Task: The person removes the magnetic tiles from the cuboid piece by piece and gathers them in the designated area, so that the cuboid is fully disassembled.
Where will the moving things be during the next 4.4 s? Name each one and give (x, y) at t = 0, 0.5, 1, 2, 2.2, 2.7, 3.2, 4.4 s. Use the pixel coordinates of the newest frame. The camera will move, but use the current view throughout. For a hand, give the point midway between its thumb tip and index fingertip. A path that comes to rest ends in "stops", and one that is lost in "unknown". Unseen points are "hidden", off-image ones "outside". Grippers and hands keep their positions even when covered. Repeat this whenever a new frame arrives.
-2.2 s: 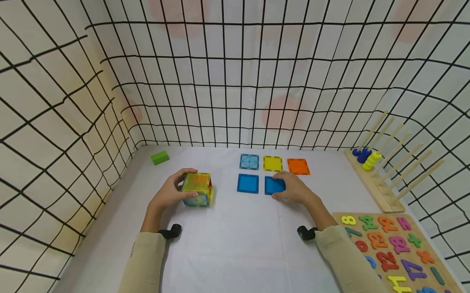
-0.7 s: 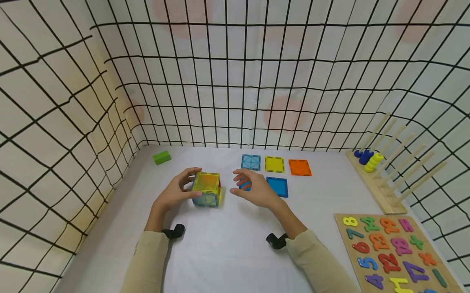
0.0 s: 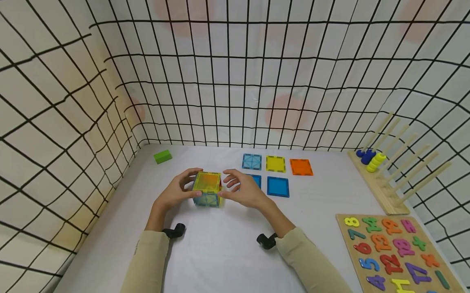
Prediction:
yellow square magnetic tile: (208, 181) (208, 181) (208, 182) (230, 177) (247, 179) (281, 181) (301, 188) (306, 193)
right hand: (224, 183) (219, 182) (216, 184) (238, 178) (255, 180) (289, 182) (308, 188) (313, 189)

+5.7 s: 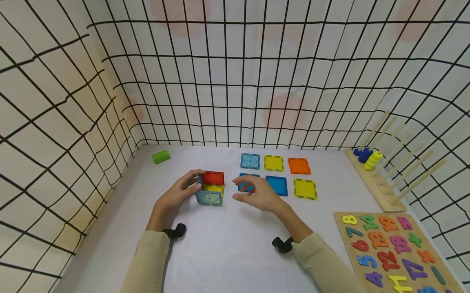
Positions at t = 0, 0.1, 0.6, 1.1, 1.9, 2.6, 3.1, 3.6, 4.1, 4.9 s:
light blue patterned magnetic tile: (209, 198) (209, 198) (209, 198) (211, 198) (209, 198) (226, 195) (242, 197) (248, 203) (247, 207) (247, 208)
right hand: (236, 189) (232, 191) (222, 193) (215, 194) (211, 196) (228, 187) (247, 189) (256, 194) (256, 201) (255, 192)

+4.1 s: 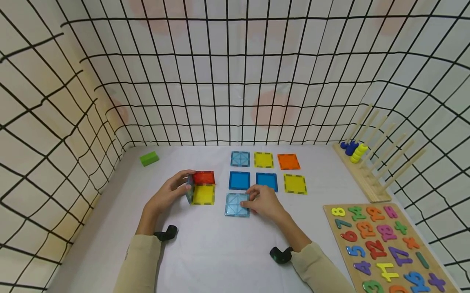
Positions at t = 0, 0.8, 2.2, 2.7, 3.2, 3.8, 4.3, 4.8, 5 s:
red square magnetic tile: (203, 177) (203, 177) (204, 178) (204, 178) (206, 177) (219, 170) (237, 173) (251, 182) (257, 186)
right hand: (246, 199) (245, 190) (210, 172) (206, 173) (211, 171) (226, 161) (246, 167) (261, 175) (265, 179)

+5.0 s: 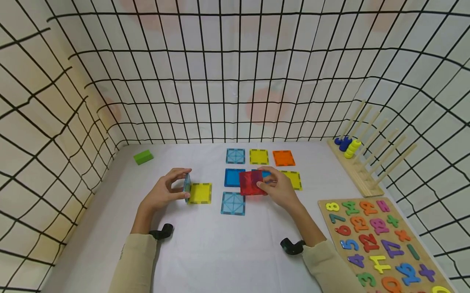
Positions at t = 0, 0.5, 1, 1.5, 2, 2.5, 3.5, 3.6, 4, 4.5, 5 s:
red square magnetic tile: (252, 183) (263, 194) (265, 200) stops
right hand: (261, 176) (273, 185) (274, 193) (273, 197) (267, 187) (243, 181) (210, 187) (209, 188) (207, 189) stops

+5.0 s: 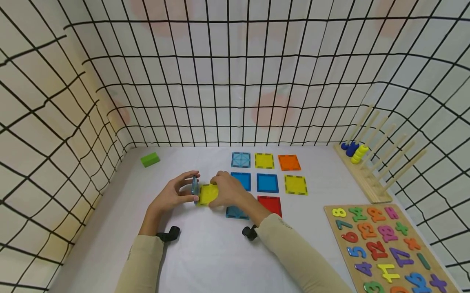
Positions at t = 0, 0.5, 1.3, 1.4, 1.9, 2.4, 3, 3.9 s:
yellow square magnetic tile: (209, 195) (224, 188) (272, 190) (278, 192) (297, 205) (302, 210) stops
light blue patterned magnetic tile: (195, 188) (196, 189) (197, 189) (197, 189) (197, 189) (198, 188) (202, 189) (232, 232)
left hand: (202, 185) (203, 184) (204, 189) (204, 189) (204, 189) (204, 188) (210, 189) (241, 233)
right hand: (212, 194) (226, 187) (275, 192) (281, 194) (298, 204) (303, 209) stops

